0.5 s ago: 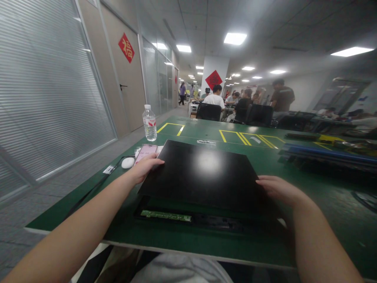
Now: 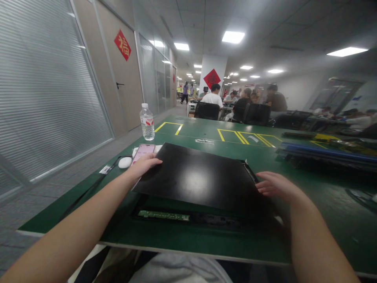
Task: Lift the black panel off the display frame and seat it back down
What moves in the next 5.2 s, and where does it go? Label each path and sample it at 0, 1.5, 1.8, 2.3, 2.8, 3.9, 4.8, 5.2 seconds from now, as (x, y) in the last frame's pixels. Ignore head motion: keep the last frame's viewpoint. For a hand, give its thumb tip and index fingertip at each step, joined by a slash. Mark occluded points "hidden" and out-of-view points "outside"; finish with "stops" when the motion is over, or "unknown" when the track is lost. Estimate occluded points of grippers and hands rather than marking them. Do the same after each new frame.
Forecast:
left hand: (164, 162)/(161, 160) (172, 170)/(169, 167) (171, 170)/(169, 168) (169, 169)/(167, 167) (170, 170)/(168, 168) (168, 167)/(166, 166) (165, 161)/(167, 156) (164, 161)/(167, 155)
right hand: (256, 174)/(255, 175) (258, 177)/(258, 179) (256, 176)/(257, 180) (254, 176)/(254, 179) (259, 187)/(258, 186) (256, 183)/(255, 185) (253, 180)/(251, 177) (253, 180)/(251, 178)

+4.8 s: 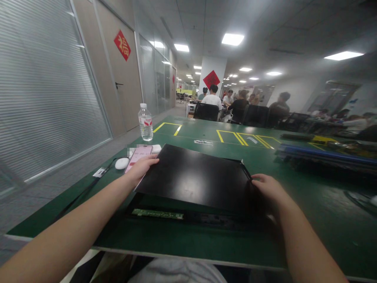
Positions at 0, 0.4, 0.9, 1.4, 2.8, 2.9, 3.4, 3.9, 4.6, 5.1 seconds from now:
black display panel: (199, 175) (198, 175) (197, 176) (198, 176) (202, 182) stops
left hand: (163, 162)/(165, 157) (162, 162)/(165, 155) (161, 162)/(164, 156) (163, 164)/(164, 158) (161, 172)/(162, 171) (164, 172)/(165, 167) (168, 187)/(175, 175) (158, 208)/(177, 182) (156, 163)/(161, 157) (152, 159)/(160, 154)
right hand: (252, 182)/(250, 178) (251, 182)/(249, 180) (251, 183)/(248, 180) (252, 183)/(248, 183) (251, 183)/(248, 184) (251, 183)/(248, 184) (252, 183)/(248, 184) (252, 185)/(248, 184) (255, 189)/(249, 182) (254, 189)/(249, 183)

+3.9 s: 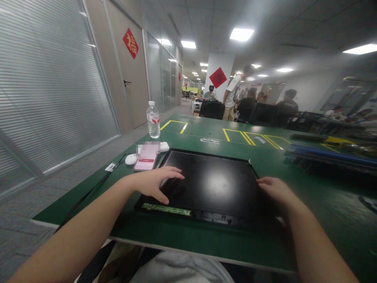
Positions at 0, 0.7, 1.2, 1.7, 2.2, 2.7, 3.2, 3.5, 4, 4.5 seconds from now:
black display panel: (210, 182) (210, 182) (208, 182) (210, 182) (210, 182) (209, 182) (210, 181) (210, 175) stops
left hand: (166, 203)/(184, 179) (163, 160)/(168, 154) (159, 156)/(167, 151) (157, 157)/(166, 153) (157, 159)/(165, 156) (165, 171)/(169, 163) (164, 169)/(172, 162) (166, 161)/(170, 149) (173, 165)/(172, 154) (174, 166)/(173, 157)

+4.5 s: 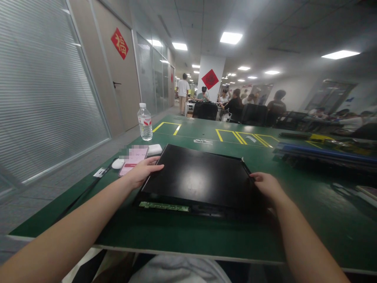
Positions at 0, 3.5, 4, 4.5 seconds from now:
left hand: (167, 168)/(166, 159) (165, 169)/(162, 157) (165, 169)/(162, 158) (161, 163)/(161, 154)

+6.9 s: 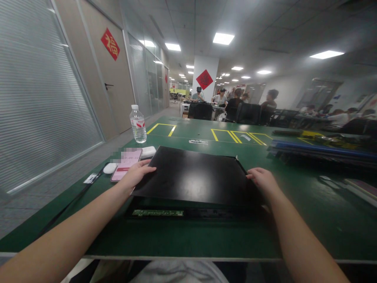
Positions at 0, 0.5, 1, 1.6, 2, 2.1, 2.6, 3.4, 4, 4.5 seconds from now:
left hand: (158, 170)/(157, 161) (160, 172)/(157, 163) (159, 172)/(157, 163) (159, 172)/(157, 163) (160, 173)/(157, 164) (160, 173)/(157, 163) (160, 173)/(158, 163) (160, 173)/(160, 167) (159, 175)/(158, 171) (158, 176)/(158, 172)

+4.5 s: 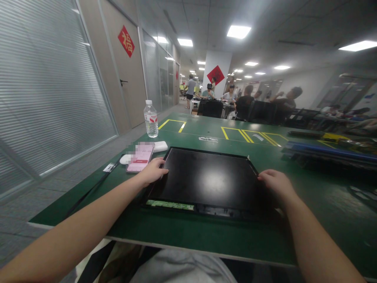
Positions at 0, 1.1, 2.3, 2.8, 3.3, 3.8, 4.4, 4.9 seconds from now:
left hand: (169, 170)/(168, 166) (161, 196)/(177, 179) (154, 196)/(178, 178) (169, 175)/(172, 165) (165, 169)/(171, 165) (164, 167)/(171, 159) (172, 165)/(168, 156) (173, 166)/(173, 156)
right hand: (261, 176)/(259, 178) (251, 177)/(246, 171) (247, 180)/(242, 177) (258, 176)/(255, 175) (258, 180)/(255, 177) (263, 182)/(257, 176) (262, 181)/(257, 177) (257, 180)/(255, 176)

